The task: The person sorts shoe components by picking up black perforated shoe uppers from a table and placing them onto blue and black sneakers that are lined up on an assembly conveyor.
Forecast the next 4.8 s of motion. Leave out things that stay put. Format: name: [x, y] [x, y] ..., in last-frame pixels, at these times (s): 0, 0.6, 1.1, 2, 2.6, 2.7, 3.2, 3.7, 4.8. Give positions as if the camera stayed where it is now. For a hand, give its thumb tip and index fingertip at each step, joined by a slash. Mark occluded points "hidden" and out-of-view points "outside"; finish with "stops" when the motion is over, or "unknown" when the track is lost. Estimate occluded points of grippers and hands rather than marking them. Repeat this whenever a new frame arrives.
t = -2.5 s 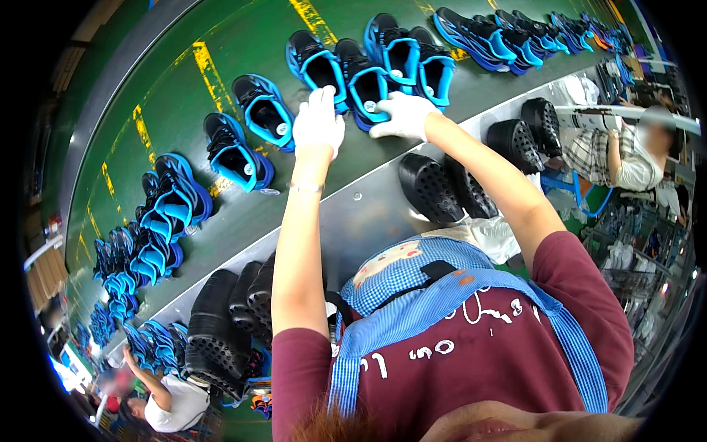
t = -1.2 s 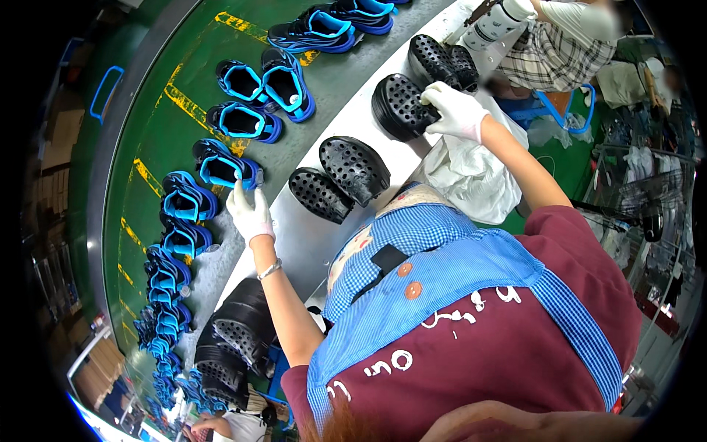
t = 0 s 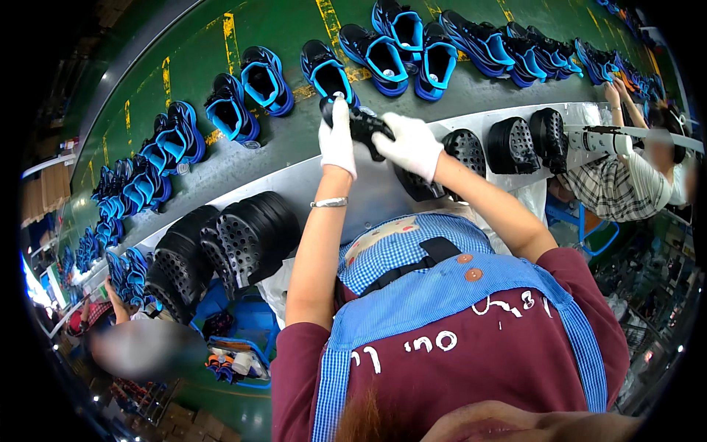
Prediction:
black and blue sneaker: [328, 72] [319, 69] [325, 72] [320, 64] [313, 86] stops
black perforated shoe insert: [555, 138] [555, 138] [555, 138] [555, 138] [560, 132] [558, 132] [560, 132] [568, 136] [395, 96]
left hand: [339, 102]/[348, 103] [353, 117]/[346, 105] [354, 114]/[350, 115] [351, 102]/[344, 103] [330, 117]/[320, 92] [339, 116]/[326, 92] [373, 135]/[364, 115] [382, 136]/[373, 117] [405, 93]/[406, 93]
right hand: [374, 137]/[387, 133] [337, 82]/[341, 81] [333, 91]/[338, 92] [327, 74]/[333, 75] [566, 142]/[570, 139] [560, 150]/[569, 142] [554, 153]/[564, 143] [565, 157]/[575, 153] [417, 112]/[435, 112]

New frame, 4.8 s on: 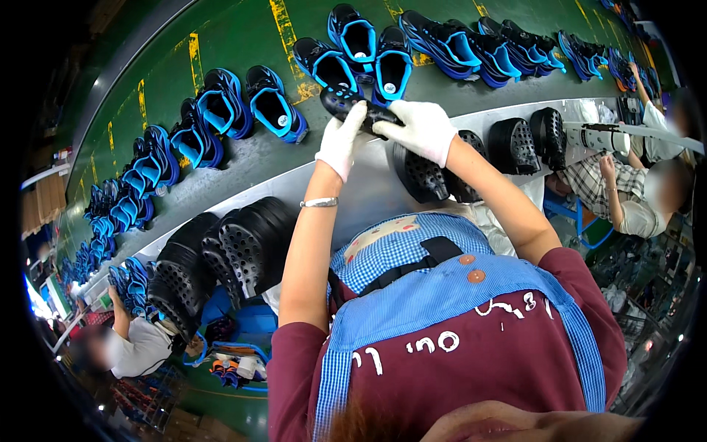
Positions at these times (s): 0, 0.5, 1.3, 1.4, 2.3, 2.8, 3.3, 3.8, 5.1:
black and blue sneaker: [326, 69] [322, 67] [322, 69] [319, 66] [375, 78] [386, 80] [386, 84] [386, 84] [362, 71]
black perforated shoe insert: [356, 110] [331, 72] hidden hidden hidden hidden hidden hidden hidden
black perforated shoe insert: [520, 146] [520, 146] [520, 146] [520, 146] [520, 146] [525, 145] [535, 147] [532, 145] [399, 104]
left hand: [363, 108]/[368, 106] [356, 118]/[343, 94] [359, 101]/[353, 104] [351, 99]/[342, 92] [392, 112]/[389, 97] [393, 118]/[387, 98] [405, 127]/[401, 110] [527, 144]/[522, 140] [388, 123]/[380, 103]
right hand: [376, 128]/[399, 124] [338, 77]/[356, 77] [327, 79]/[335, 80] [326, 82]/[335, 77] [512, 101]/[513, 95] [533, 171]/[541, 154] [544, 176]/[551, 162] [547, 182]/[558, 161] [416, 117]/[432, 110]

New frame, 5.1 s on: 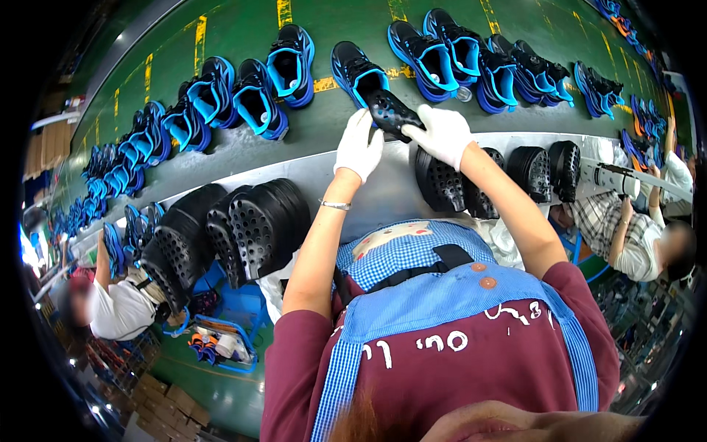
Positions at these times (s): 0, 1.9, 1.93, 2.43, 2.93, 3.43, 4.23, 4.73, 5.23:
black and blue sneaker: [360, 75] [359, 81] [360, 82] [357, 84] [356, 83] [348, 89] [348, 78] stops
black perforated shoe insert: [569, 169] [569, 169] [569, 169] [569, 169] [569, 169] [577, 162] [577, 167] [505, 139] [446, 107]
left hand: [379, 131]/[374, 110] [356, 94]/[346, 97] [358, 93]/[343, 93] [363, 96]/[331, 84] [364, 97]/[333, 84] [357, 115]/[351, 100] [419, 129]/[410, 113] [521, 140]/[515, 130] [462, 109]/[460, 102]
right hand: [406, 129]/[425, 124] [382, 89]/[393, 85] [378, 90]/[390, 84] [367, 91]/[379, 93] [411, 106]/[414, 96] [584, 179]/[585, 175] [574, 189]/[584, 182] [537, 182]/[540, 155] [471, 131]/[483, 126]

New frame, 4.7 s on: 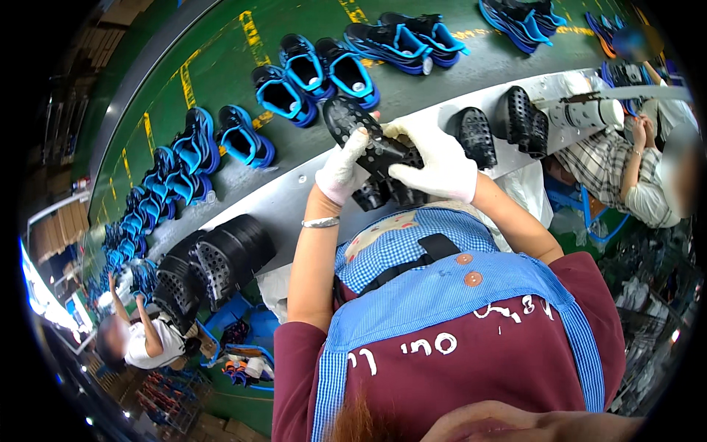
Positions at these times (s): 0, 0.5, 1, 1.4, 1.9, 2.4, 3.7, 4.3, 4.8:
black and blue sneaker: [284, 96] [284, 96] [272, 92] [276, 89] [280, 91] [272, 120] [273, 102] stops
black perforated shoe insert: [359, 135] [309, 127] [301, 104] hidden hidden hidden hidden hidden hidden
black perforated shoe insert: [476, 137] [476, 137] [476, 137] [476, 137] [476, 137] [476, 137] [497, 135] [460, 125] [489, 122]
left hand: [363, 131]/[377, 117] [306, 126]/[310, 118] [307, 129]/[292, 114] [317, 121]/[306, 114] [315, 112]/[314, 116] [276, 149]/[265, 147] [370, 119]/[363, 106] [443, 87]/[468, 98] [450, 104]/[455, 109]
right hand: [398, 170]/[395, 136] [315, 145]/[340, 129] [300, 109]/[324, 103] [285, 101]/[296, 99] [285, 101]/[290, 100] [350, 99]/[356, 88] [515, 168]/[520, 145] [495, 163]/[497, 132] [515, 158]/[518, 130]

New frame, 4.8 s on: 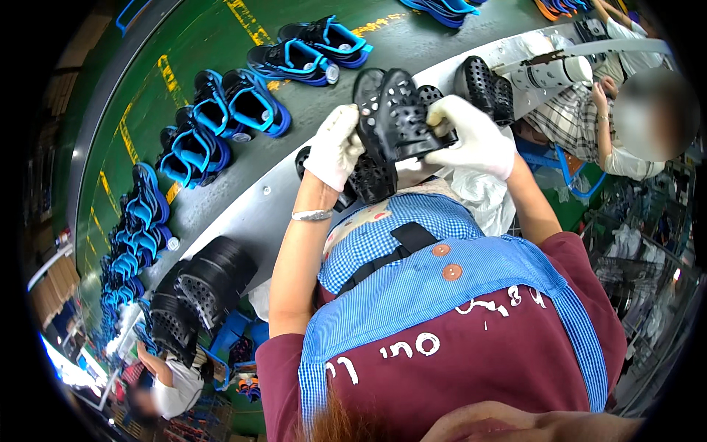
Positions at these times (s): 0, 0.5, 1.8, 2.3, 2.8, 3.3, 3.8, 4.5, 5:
black and blue sneaker: [214, 105] [214, 105] [212, 105] [221, 112] [222, 113] [224, 113] [232, 112] [231, 116] [235, 119]
black perforated shoe insert: [407, 115] [493, 110] [277, 122] [243, 118] hidden hidden hidden hidden hidden
black perforated shoe insert: [370, 102] [432, 116] [471, 105] stops
left hand: [352, 110]/[361, 113] [423, 116]/[418, 117] [238, 135]/[227, 122] [270, 123]/[261, 115] [271, 134]/[264, 128] [274, 128]/[273, 126] [284, 134]/[280, 127] [253, 143]/[242, 136] [250, 131]/[237, 138]
right hand: [435, 155]/[436, 121] [502, 144]/[509, 122] [289, 130]/[307, 117] [247, 119]/[269, 107] [240, 123]/[250, 118] [236, 120]/[238, 117] [261, 120]/[263, 119] [248, 124]/[259, 108] [247, 127]/[257, 115]

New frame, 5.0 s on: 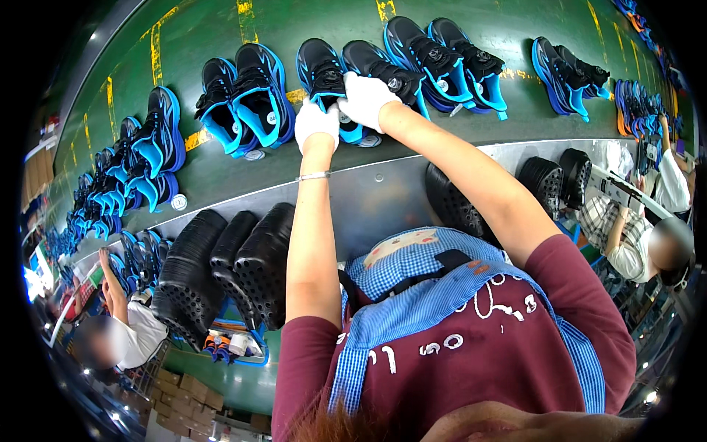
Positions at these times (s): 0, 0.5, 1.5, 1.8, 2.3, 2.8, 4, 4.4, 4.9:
black and blue sneaker: [326, 83] [326, 87] [310, 75] [309, 71] [313, 78] stops
black and blue sneaker: [384, 75] [384, 75] [381, 87] [438, 47] [434, 46] [434, 46] [434, 46] [434, 40] [421, 38]
black and blue sneaker: [428, 63] [428, 63] [428, 63] [487, 52] [477, 46] stops
black perforated shoe insert: [579, 177] [579, 177] [579, 177] [579, 177] [585, 180] [579, 173] [464, 105] [462, 76] hidden
left hand: [336, 103]/[312, 102] [336, 105]/[315, 104] [341, 119]/[326, 103] [330, 112]/[328, 99] [370, 135]/[357, 111] [417, 151]/[408, 129] [470, 120]/[465, 112] [448, 98]/[445, 81] [454, 96]/[439, 89]
right hand: [339, 101]/[354, 90] [339, 102]/[351, 90] [418, 126]/[418, 115] [445, 90]/[447, 76] [593, 183]/[594, 178] [575, 195]/[588, 187] [498, 144]/[505, 142] [487, 84]/[497, 88] [437, 62]/[438, 65]

